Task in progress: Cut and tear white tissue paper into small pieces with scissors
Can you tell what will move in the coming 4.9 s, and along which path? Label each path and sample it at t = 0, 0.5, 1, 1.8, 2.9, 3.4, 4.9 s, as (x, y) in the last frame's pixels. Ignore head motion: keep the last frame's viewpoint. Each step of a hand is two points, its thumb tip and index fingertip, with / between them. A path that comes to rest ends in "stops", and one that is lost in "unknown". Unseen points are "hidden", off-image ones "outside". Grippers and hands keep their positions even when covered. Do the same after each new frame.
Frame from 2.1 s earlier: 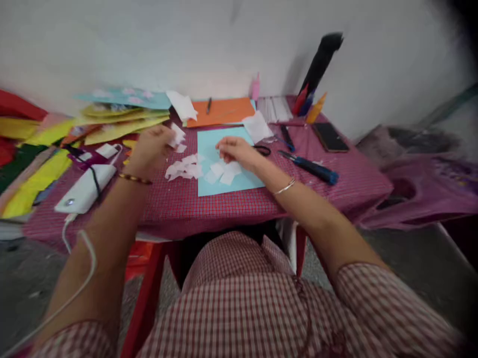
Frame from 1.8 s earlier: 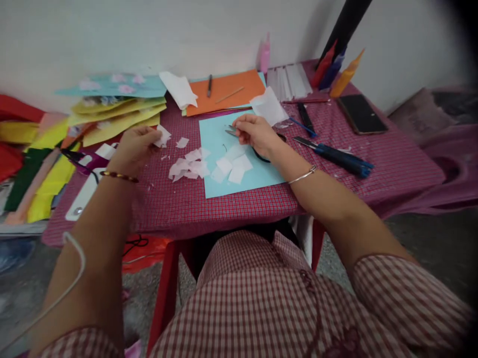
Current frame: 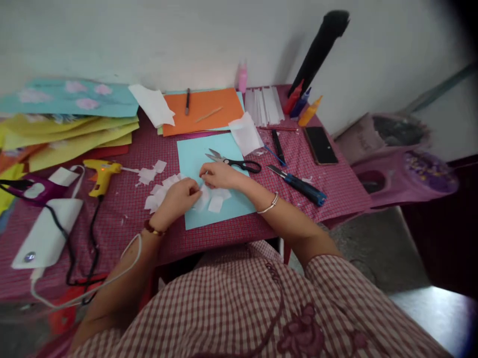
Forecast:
small white tissue piece: (205, 189) (197, 182) (197, 186) (193, 183) (156, 176) hidden hidden
left hand: (199, 193)/(195, 196) (191, 181)/(191, 174) (188, 180)/(190, 186) (191, 183)/(190, 188) (153, 178)/(153, 178) (218, 215)/(219, 210) (196, 171)/(194, 174)
right hand: (204, 178)/(203, 181) (193, 181)/(201, 182) (194, 185)/(202, 186) (195, 182)/(199, 182) (214, 163)/(213, 164) (216, 166)/(213, 167) (202, 173)/(207, 173)

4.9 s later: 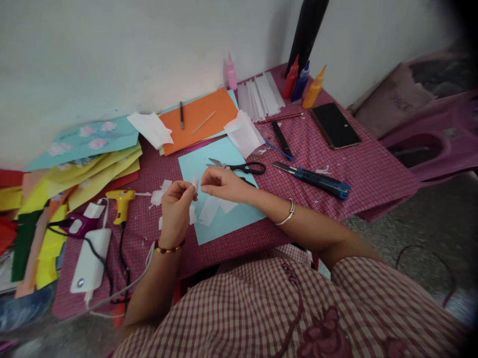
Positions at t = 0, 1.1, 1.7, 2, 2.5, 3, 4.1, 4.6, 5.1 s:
small white tissue piece: (195, 185) (202, 190) (187, 192) (196, 192) hidden hidden hidden hidden hidden
small white tissue piece: hidden hidden hidden hidden (228, 202) (228, 202) (205, 194) (196, 187) (192, 187)
left hand: (195, 188)/(193, 192) (206, 193)/(204, 190) (183, 192)/(184, 190) (192, 191)/(194, 196) (177, 205)/(174, 195) (220, 201)/(222, 203) (192, 188)/(193, 188) (187, 187)/(185, 189) (180, 189)/(178, 188)
right hand: (200, 189)/(205, 188) (203, 189)/(204, 190) (211, 180)/(210, 182) (206, 195)/(205, 196) (221, 159)/(219, 160) (217, 165)/(215, 166) (207, 194)/(206, 191) (208, 185)/(213, 184) (205, 197)/(211, 195)

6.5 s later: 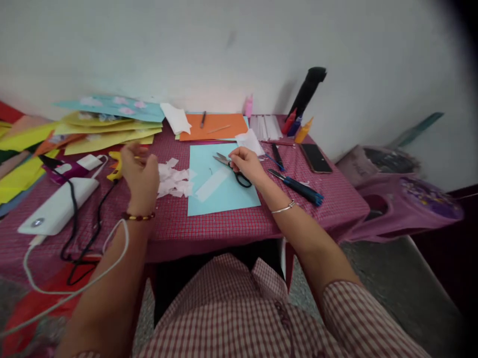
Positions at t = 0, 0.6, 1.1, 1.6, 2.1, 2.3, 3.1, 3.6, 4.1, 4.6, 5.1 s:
long white tissue strip: (212, 184) (212, 184) (212, 184) (212, 184) (212, 184) (212, 184) (216, 182) (206, 180) (202, 172) stops
right hand: (231, 159)/(231, 160) (240, 171)/(239, 173) (240, 171)/(239, 172) (241, 170)/(240, 172) (244, 169)/(241, 171) (241, 177)/(238, 172) (242, 176)/(238, 173) (245, 176)/(240, 174) (244, 175)/(240, 172) (231, 171)/(229, 167) (211, 161)/(209, 160)

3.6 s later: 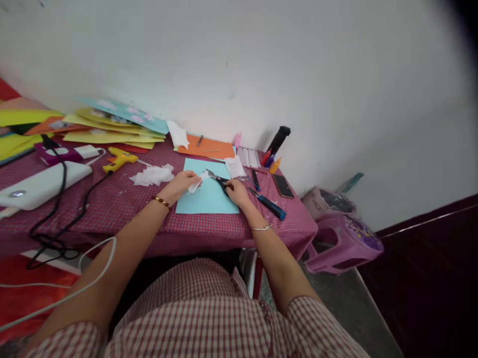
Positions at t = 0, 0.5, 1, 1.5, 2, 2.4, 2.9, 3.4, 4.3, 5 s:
black-handled scissors: (222, 182) (222, 182) (222, 182) (222, 182) (223, 185) (212, 180) (174, 171) (181, 173) (174, 172) (181, 174)
long white tissue strip: (199, 181) (195, 175) (193, 172) (195, 174) (178, 168) (150, 152) (145, 165) (159, 166) (154, 166) (149, 165)
left hand: (201, 179)/(196, 182) (197, 173)/(198, 173) (199, 176)/(196, 171) (201, 174)/(198, 175) (186, 164)/(183, 165) (156, 154)/(155, 148) (153, 163)/(153, 160) (165, 169)/(161, 170) (159, 168)/(156, 167) (149, 166)/(145, 164)
right hand: (229, 187)/(224, 186) (228, 187)/(225, 184) (218, 180)/(217, 177) (205, 168)/(202, 168) (227, 195)/(226, 183) (215, 185)/(215, 178) (182, 179)/(176, 174) (181, 188)/(177, 171) (174, 185)/(172, 172) (176, 182)/(175, 172)

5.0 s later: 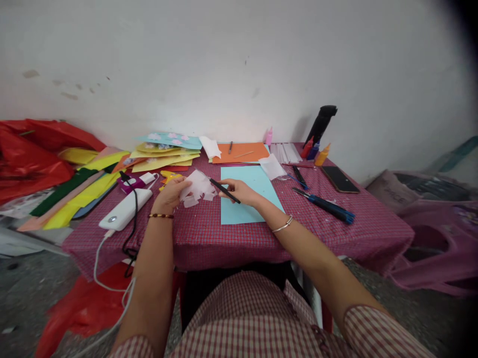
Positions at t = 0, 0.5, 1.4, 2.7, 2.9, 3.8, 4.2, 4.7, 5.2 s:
black-handled scissors: (221, 188) (214, 191) (210, 188) (209, 191) (207, 193) (205, 191) (204, 191) (242, 181) (243, 186)
long white tissue strip: (193, 183) (182, 174) (189, 184) (181, 170) (189, 174) (188, 181) (191, 178) (176, 174) hidden
left hand: (193, 184)/(189, 183) (184, 174)/(179, 175) (193, 178)/(190, 177) (183, 174)/(179, 176) (189, 175)/(186, 178) (191, 178)/(187, 179) (196, 182)/(193, 177) (183, 178)/(176, 179) (183, 167)/(192, 174)
right hand: (218, 195)/(215, 186) (214, 201)/(211, 189) (210, 197)/(208, 191) (210, 200)/(208, 193) (208, 199)/(207, 193) (207, 198)/(211, 197) (214, 191)/(210, 198) (247, 189)/(248, 178) (250, 193)/(248, 181)

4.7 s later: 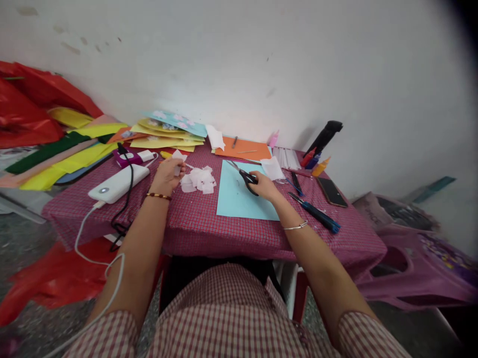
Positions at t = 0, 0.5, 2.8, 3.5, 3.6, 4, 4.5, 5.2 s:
black-handled scissors: (245, 176) (247, 181) (264, 188) stops
large white tissue sheet: (273, 168) (273, 168) (277, 164) (253, 159) (253, 163) (251, 168) (243, 176) (255, 178)
left hand: (185, 162)/(178, 161) (187, 151)/(195, 160) (211, 154)/(211, 164) (234, 165)/(231, 152) (235, 169)/(233, 154) (236, 169)/(230, 168) (233, 167)/(227, 166) (238, 166)/(239, 165)
right hand: (246, 185)/(248, 175) (248, 190)/(248, 178) (267, 183)/(267, 180) (285, 154)/(264, 154) (284, 157)/(264, 157) (272, 162)/(262, 159) (249, 179)/(248, 167) (259, 171)/(260, 171)

